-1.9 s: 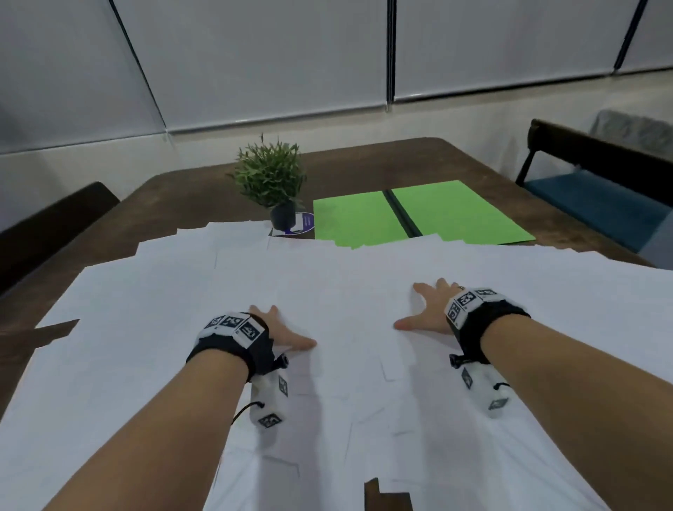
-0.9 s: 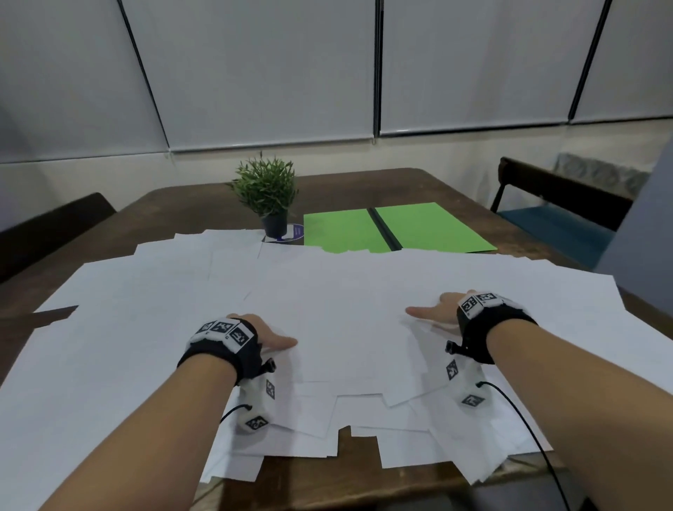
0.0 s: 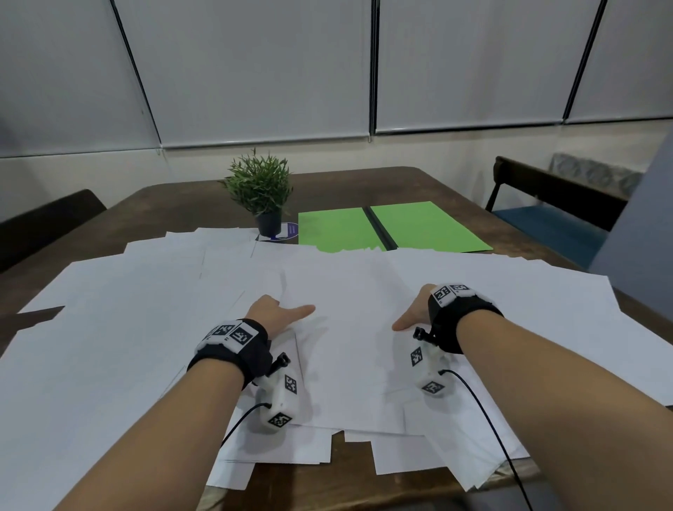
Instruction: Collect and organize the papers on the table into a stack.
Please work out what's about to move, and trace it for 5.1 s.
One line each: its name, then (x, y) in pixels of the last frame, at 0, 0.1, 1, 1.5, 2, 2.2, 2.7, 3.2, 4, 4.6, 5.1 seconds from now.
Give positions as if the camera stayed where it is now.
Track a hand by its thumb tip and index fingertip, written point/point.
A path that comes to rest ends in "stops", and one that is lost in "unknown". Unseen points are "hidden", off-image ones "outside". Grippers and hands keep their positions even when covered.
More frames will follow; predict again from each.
stack of white papers: (347, 329) (351, 328) (328, 234) (326, 227) (316, 224) (313, 224) (297, 303) (296, 315) (309, 312) (299, 359) (296, 320)
white paper sheet: hidden hidden hidden hidden hidden hidden hidden (186, 363) (206, 354) (244, 272) hidden
left hand: (310, 309)/(280, 316) (316, 311)/(288, 310) (296, 245)/(271, 252) (293, 214)/(263, 203) (276, 228)/(255, 226) (267, 248)/(255, 246) (213, 302)/(196, 302) (178, 335)/(142, 350) (166, 347)/(136, 352) (197, 271)/(190, 274) (228, 308)/(214, 314)
right hand: (398, 328)/(424, 319) (396, 317)/(417, 312) (385, 252)/(380, 235) (354, 227)/(375, 202) (342, 246)/(352, 223) (343, 260)/(358, 244) (334, 298)/(348, 291) (333, 310)/(353, 306) (339, 311)/(362, 298) (340, 267)/(356, 288) (336, 309)/(354, 306)

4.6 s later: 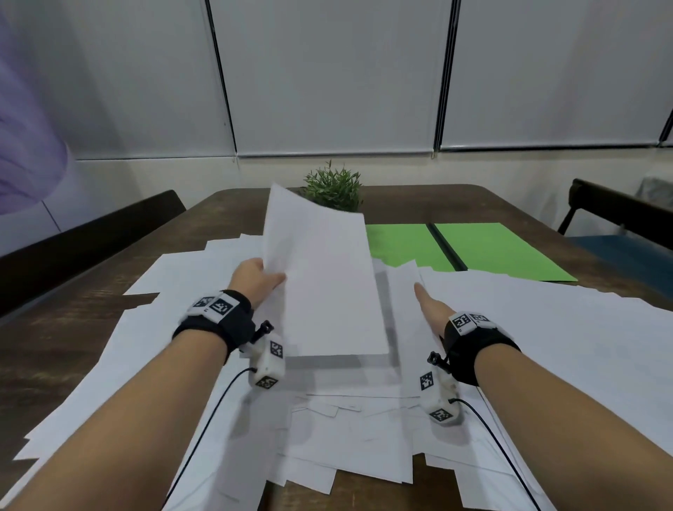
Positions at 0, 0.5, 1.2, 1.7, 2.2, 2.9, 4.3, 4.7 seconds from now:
stack of white papers: (368, 371) (368, 332) (370, 330) (372, 327) (371, 331) (378, 386) (357, 233) (354, 237)
bunch of white sheets: hidden hidden (264, 344) (260, 339) (263, 247) (345, 274) hidden hidden
left hand: (283, 275)/(276, 276) (303, 312)/(290, 316) (261, 338)/(216, 335) (230, 333)/(204, 329) (223, 232)/(211, 231) (288, 252)/(276, 246) (320, 231)/(295, 217) (312, 212)/(274, 181)
right hand: (417, 285)/(428, 307) (408, 326)/(425, 324) (408, 323)/(418, 321) (412, 326)/(421, 325) (411, 327)/(421, 327) (435, 278)/(427, 317) (388, 257)/(401, 236) (391, 237)/(411, 208)

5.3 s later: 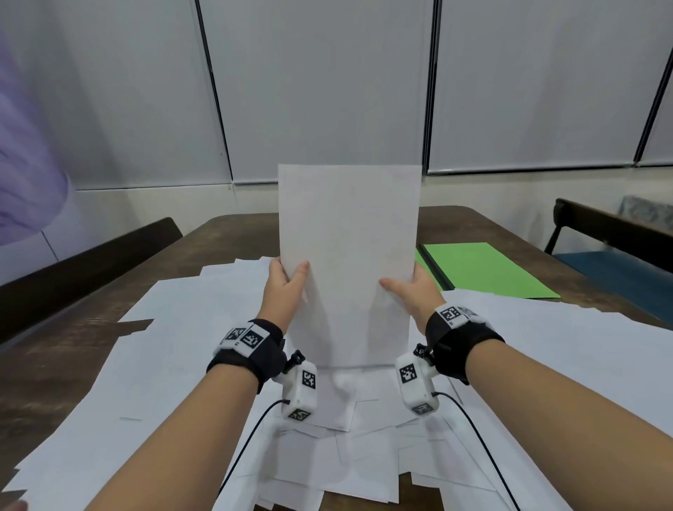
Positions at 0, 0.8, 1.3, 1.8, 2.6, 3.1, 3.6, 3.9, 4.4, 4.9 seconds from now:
stack of white papers: (348, 263) (395, 350) (402, 351) (396, 351) (395, 357) (393, 307) (383, 249) (383, 250) (386, 252) (377, 272)
bunch of white sheets: hidden (517, 384) (516, 381) (498, 304) hidden hidden hidden hidden hidden hidden
left hand: (305, 262)/(298, 266) (352, 348)/(351, 342) (354, 331)/(346, 339) (353, 353)/(340, 354) (365, 334)/(347, 352) (361, 324)/(357, 301) (354, 238)/(315, 217) (343, 236)/(324, 217) (349, 251)/(331, 240) (347, 276)/(323, 264)
right hand: (382, 283)/(388, 267) (503, 354)/(534, 350) (529, 371)/(560, 363) (547, 271)/(545, 274) (440, 336)/(449, 336) (433, 321)/(455, 317) (415, 253)/(429, 229) (413, 259)/(428, 234) (416, 259)/(421, 244) (414, 283)/(423, 270)

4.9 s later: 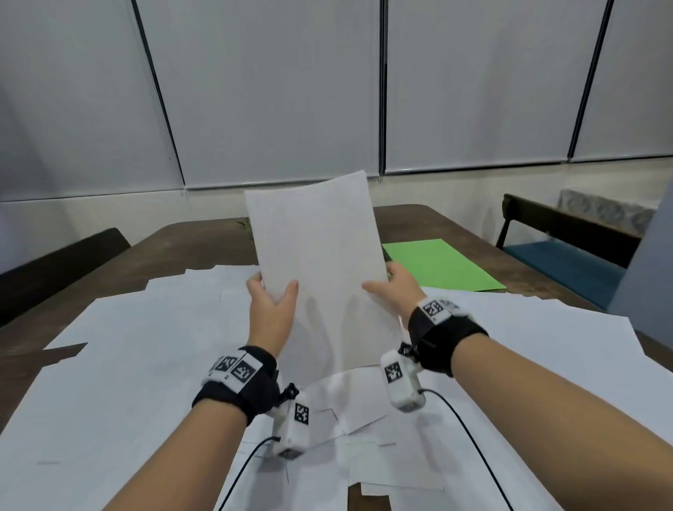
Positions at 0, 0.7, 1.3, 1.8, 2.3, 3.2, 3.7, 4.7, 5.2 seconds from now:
stack of white papers: (324, 276) (322, 254) (334, 353) (334, 360) (337, 368) (336, 365) (330, 253) (300, 320) (303, 333)
bunch of white sheets: hidden hidden (447, 387) (449, 383) (417, 243) hidden hidden hidden hidden
bunch of white sheets: hidden hidden hidden hidden hidden hidden hidden (186, 376) (176, 389)
left hand: (292, 282)/(267, 271) (286, 289)/(271, 282) (281, 366)/(281, 357) (274, 364)/(272, 361) (285, 356)/(282, 359) (288, 363)/(285, 357) (281, 281)/(283, 262) (175, 343)/(141, 349) (153, 384)/(113, 393)
right hand: (362, 285)/(372, 270) (361, 292)/(368, 276) (397, 346)/(418, 340) (455, 358)/(479, 348) (452, 199)/(449, 203) (362, 335)/(383, 322) (362, 270)/(368, 254) (335, 321)/(339, 311) unknown

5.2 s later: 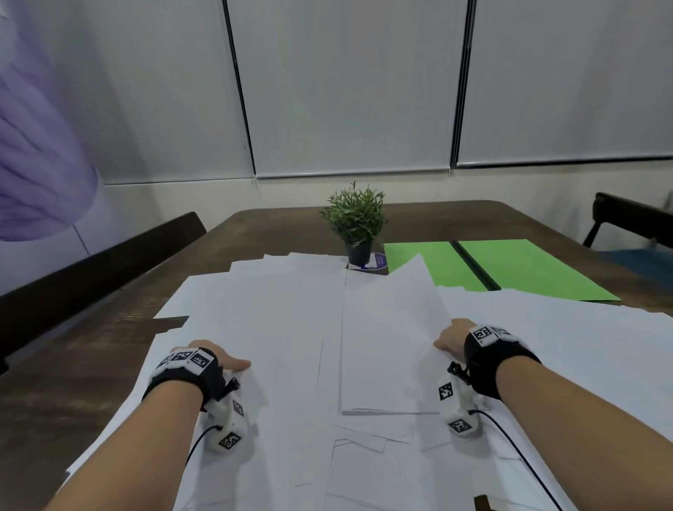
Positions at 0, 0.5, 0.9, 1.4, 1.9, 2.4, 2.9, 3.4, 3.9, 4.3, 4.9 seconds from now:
stack of white papers: (396, 329) (394, 340) (396, 342) (402, 397) (393, 326) (397, 232) (419, 251) (405, 261) (424, 270) (466, 352) (479, 361)
bunch of white sheets: (271, 369) (262, 301) (317, 233) (381, 274) hidden hidden hidden hidden hidden hidden hidden
left hand: (254, 362)/(217, 366) (221, 294)/(216, 294) (297, 224)/(291, 216) (334, 246)/(326, 241) (347, 333)/(325, 341) (339, 235)/(325, 223) (360, 239)/(347, 220) (353, 273)/(339, 259) (369, 288)/(360, 281) (404, 350)/(405, 344) (407, 331)/(393, 343)

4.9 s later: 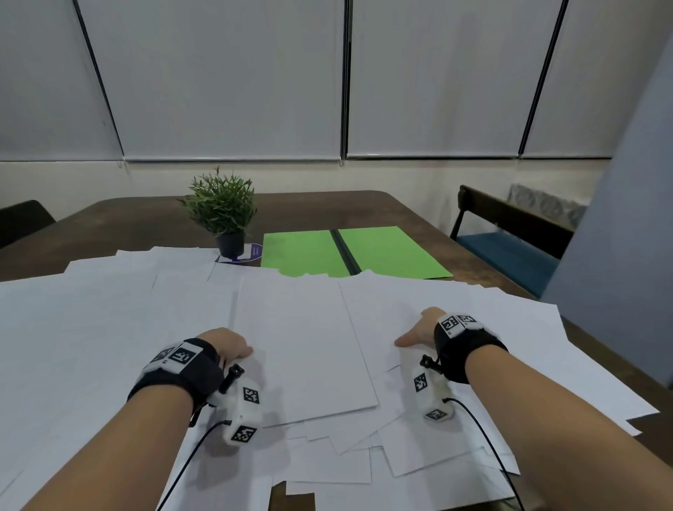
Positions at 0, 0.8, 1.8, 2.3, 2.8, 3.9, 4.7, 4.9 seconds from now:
stack of white papers: (300, 348) (300, 354) (297, 366) (293, 386) (293, 386) (293, 386) (301, 346) (304, 346)
bunch of white sheets: (394, 332) (372, 229) (358, 261) (334, 239) (313, 232) (343, 325) hidden hidden
left hand: (246, 324)/(238, 338) (247, 337)/(241, 345) (244, 289)/(270, 342) (310, 298)/(258, 247) (241, 215)/(221, 199) (250, 352)/(229, 325) (256, 308)/(250, 328) (271, 329)/(257, 340)
right hand: (397, 339)/(425, 323) (424, 199)/(425, 195) (422, 183)/(429, 181) (399, 146)/(391, 134) (397, 207)/(406, 206) (433, 266)/(441, 273) (350, 322)/(372, 320) (348, 337)/(374, 315)

